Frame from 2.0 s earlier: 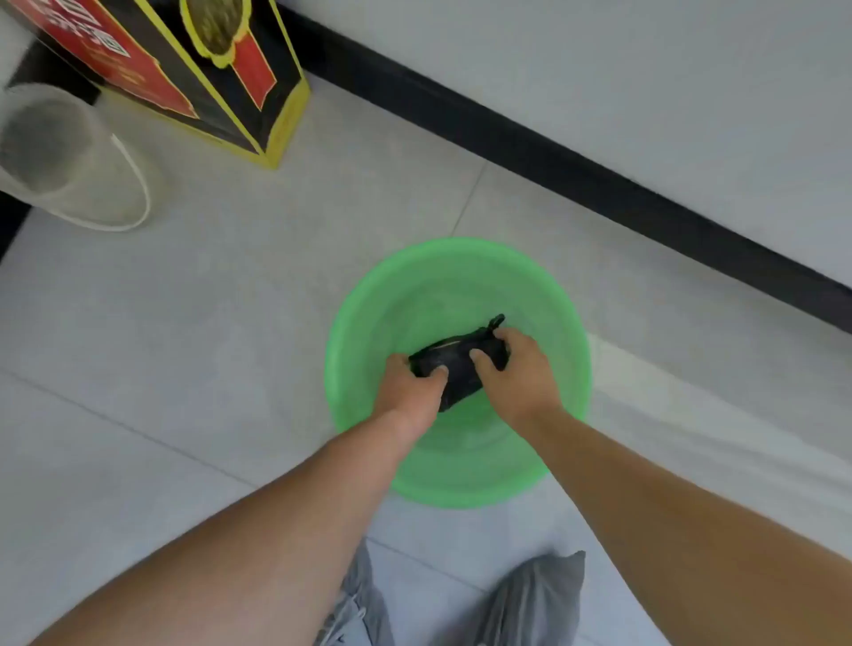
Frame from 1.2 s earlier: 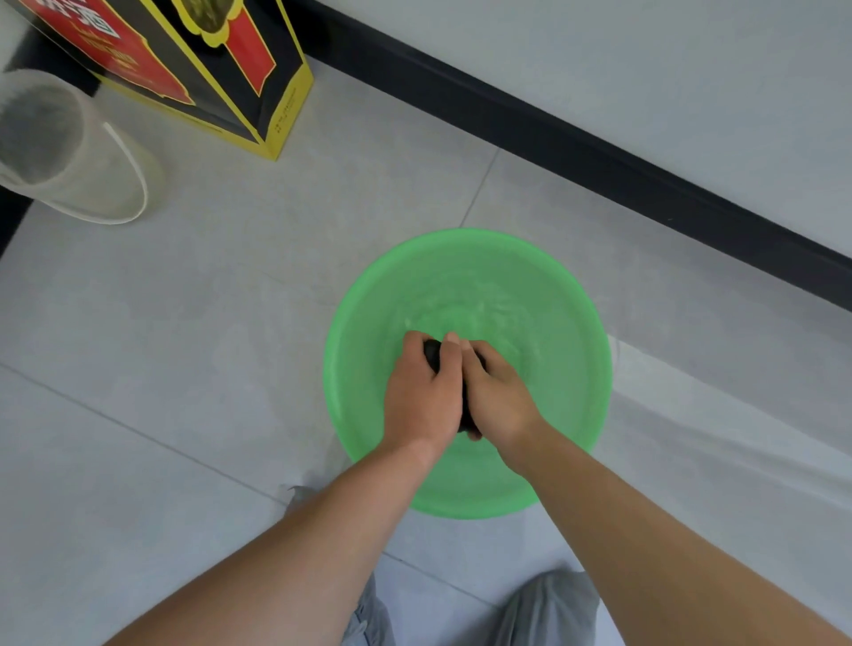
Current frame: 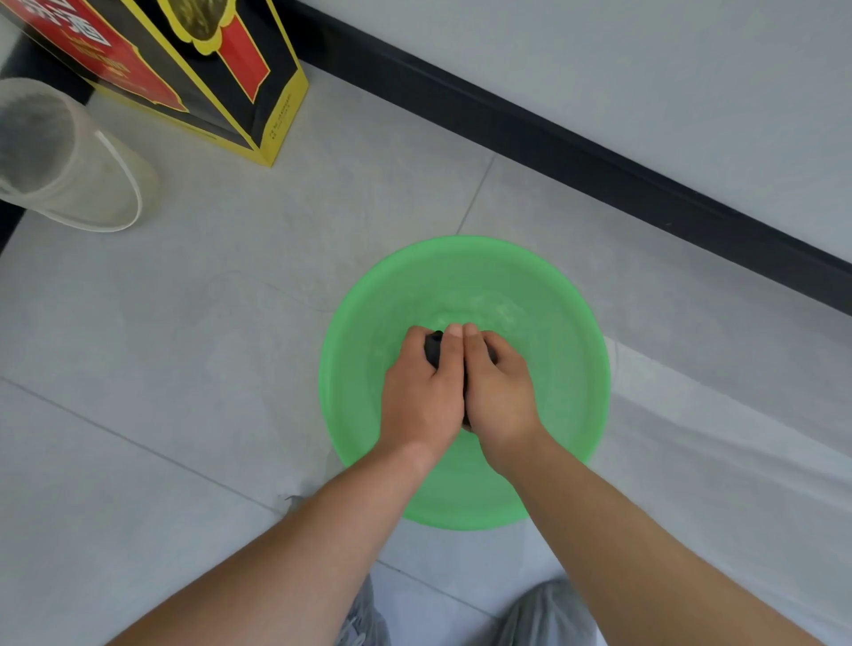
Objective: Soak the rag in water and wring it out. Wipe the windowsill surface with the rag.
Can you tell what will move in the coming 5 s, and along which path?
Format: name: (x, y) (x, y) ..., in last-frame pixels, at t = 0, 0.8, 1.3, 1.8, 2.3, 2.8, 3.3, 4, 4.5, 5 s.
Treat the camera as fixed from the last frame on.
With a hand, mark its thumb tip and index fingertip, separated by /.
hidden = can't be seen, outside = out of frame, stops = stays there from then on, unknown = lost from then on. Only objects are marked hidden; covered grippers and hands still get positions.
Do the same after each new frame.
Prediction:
dark gray rag: (463, 374) (441, 386) (458, 409) hidden hidden hidden hidden hidden hidden hidden
left hand: (453, 322)/(450, 354) (413, 344)/(425, 368) (451, 407)/(422, 385) unknown
right hand: (462, 326)/(447, 355) (448, 348)/(453, 372) (484, 395)/(498, 341) unknown

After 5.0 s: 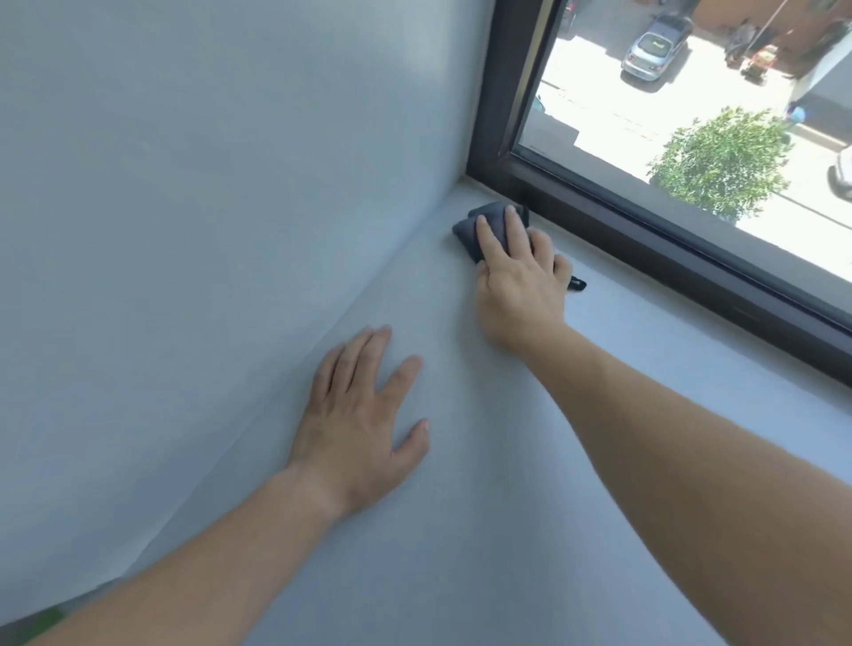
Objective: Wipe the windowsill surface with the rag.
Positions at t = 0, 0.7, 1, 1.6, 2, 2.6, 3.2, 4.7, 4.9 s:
dark gray rag: (495, 234) (531, 249) (569, 257) (480, 331) (500, 290) (393, 284) (474, 290) (416, 290) (405, 316)
left hand: (418, 422)/(406, 362) (417, 406)/(404, 339) (415, 402)/(404, 337) (411, 400)/(389, 335) (362, 451)/(363, 400) (359, 456)/(356, 392) (363, 447)/(349, 381) (376, 470)/(367, 405) (347, 548)/(336, 472)
right hand: (486, 265)/(483, 223) (512, 287)/(519, 241) (562, 291)/(561, 248) (508, 376)/(476, 327) (489, 311)/(501, 260) (405, 307)/(389, 262) (473, 321)/(475, 272) (415, 320)/(410, 272) (420, 344)/(405, 297)

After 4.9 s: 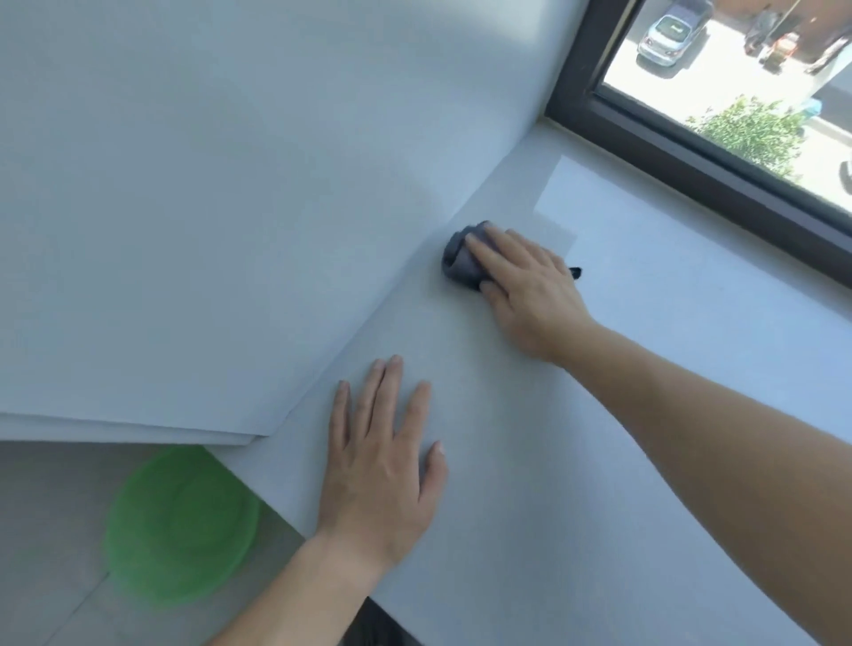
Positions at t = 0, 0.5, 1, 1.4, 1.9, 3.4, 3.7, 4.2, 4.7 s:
dark gray rag: (475, 256) (544, 289) (513, 424) (488, 485) (400, 346) (365, 481) (293, 482) (478, 518) (612, 274)
left hand: (431, 448)/(416, 388) (434, 459)/(414, 395) (433, 473)/(416, 427) (450, 560)/(421, 499) (414, 585)/(358, 536) outside/(372, 644) outside outside/(401, 599) (545, 427)/(522, 384)
right hand: (489, 281)/(474, 238) (553, 318)/(547, 269) (548, 460)/(507, 414) (525, 518)/(481, 473) (423, 368)/(393, 323) (398, 505)/(351, 466) (328, 489)/(274, 461) (514, 535)/(463, 512) (614, 294)/(607, 252)

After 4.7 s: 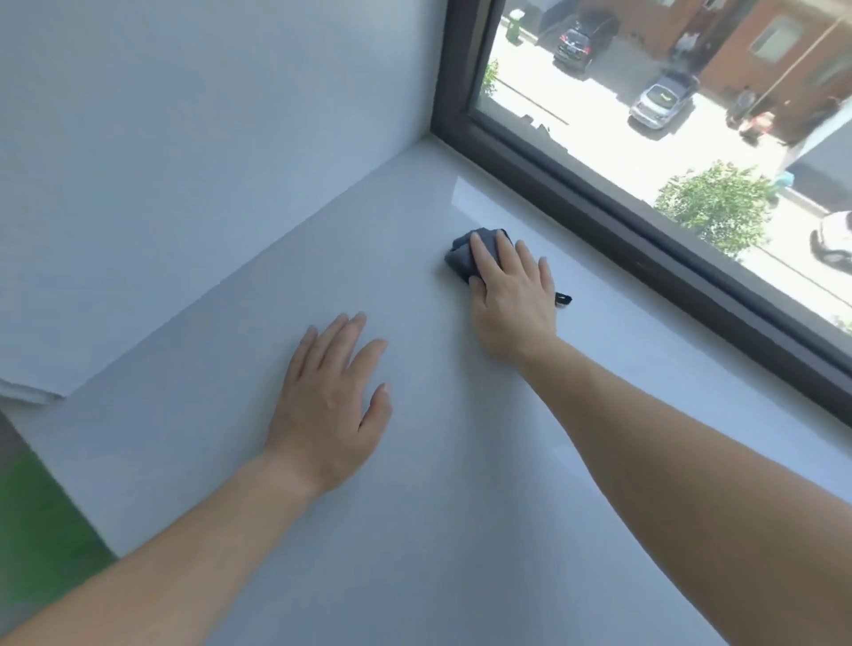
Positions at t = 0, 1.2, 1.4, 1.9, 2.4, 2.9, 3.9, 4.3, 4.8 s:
dark gray rag: (482, 257) (595, 293) (493, 300) (558, 321) (541, 365) (442, 388) (381, 488) (314, 532) (360, 565)
left hand: (381, 384)/(378, 348) (405, 349)/(408, 306) (406, 347)/(408, 304) (407, 340)/(409, 298) (371, 345)/(388, 310) (356, 366)/(380, 318) (300, 417)/(336, 360) (280, 406)/(317, 367) (241, 472)/(278, 415)
right hand: (481, 275)/(480, 237) (578, 310)/(608, 280) (489, 332)/(501, 287) (552, 346)/(573, 308) (518, 387)/(557, 352) (422, 425)/(453, 375) (369, 545)/(395, 479) (301, 608)/(324, 524) (328, 635)/(373, 555)

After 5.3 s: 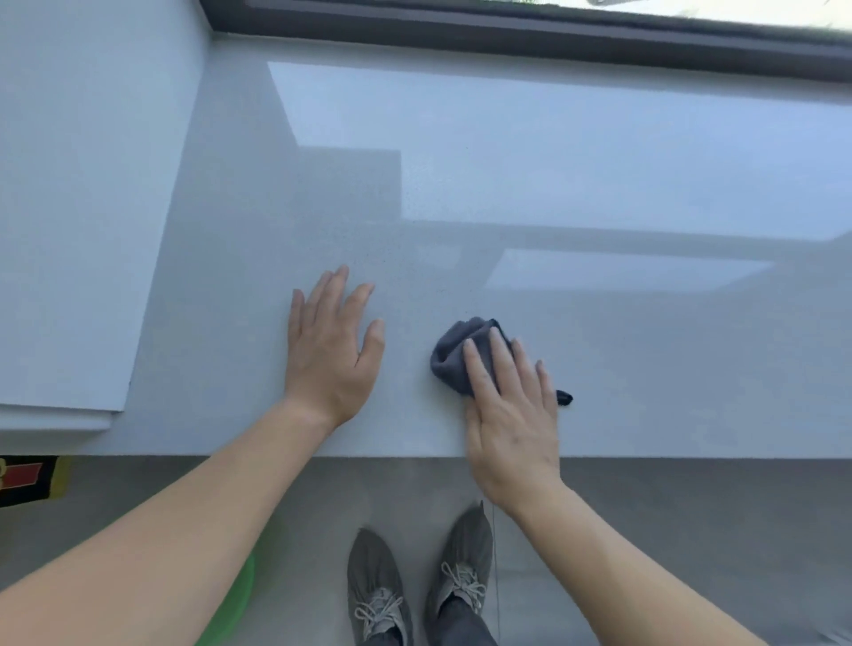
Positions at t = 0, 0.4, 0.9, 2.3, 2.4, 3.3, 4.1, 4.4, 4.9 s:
dark gray rag: (471, 356) (505, 309) (490, 263) (526, 70) (460, 73) (537, 103) (558, 150) (556, 172) (567, 203)
left hand: (374, 320)/(366, 284) (404, 317)/(385, 272) (412, 257)/(400, 231) (431, 130)/(408, 99) (432, 132)/(407, 102) (469, 146)/(460, 132) (502, 185)/(481, 155) (503, 185)/(481, 155) (497, 175)/(473, 149)
right hand: (478, 397)/(478, 342) (506, 341)/(513, 296) (501, 296)/(491, 250) (519, 88)/(532, 58) (461, 91)/(464, 54) (546, 123)/(540, 90) (575, 177)/(565, 135) (570, 207)/(559, 159) (582, 234)/(574, 188)

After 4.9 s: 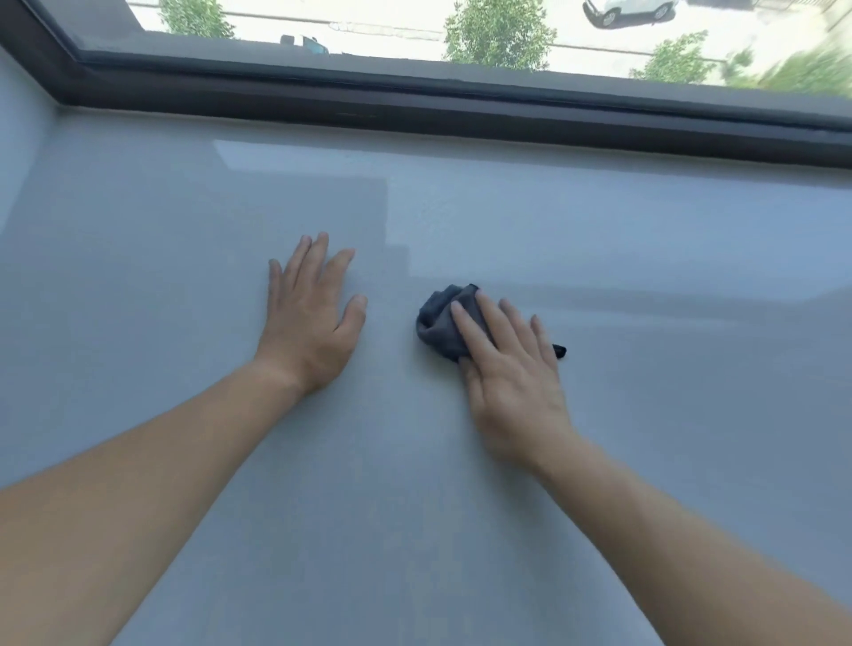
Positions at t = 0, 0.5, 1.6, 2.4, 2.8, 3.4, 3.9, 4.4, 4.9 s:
dark gray rag: (455, 322) (511, 339) (400, 612) (506, 605) (547, 570) (606, 377) (588, 321) (531, 276) (546, 166)
left hand: (356, 297)/(345, 253) (356, 419)/(347, 360) (355, 467)/(356, 399) (436, 485)/(430, 417) (439, 480)/(431, 423) (456, 429)/(438, 368) (453, 369)/(444, 343) (472, 268)/(464, 229) (474, 267)/(465, 230)
right hand: (474, 361)/(463, 305) (515, 374)/(519, 322) outside/(397, 601) outside/(507, 590) (550, 625)/(540, 542) (605, 410)/(607, 352) (582, 350)/(588, 296) (548, 308)/(537, 261) (550, 185)/(552, 150)

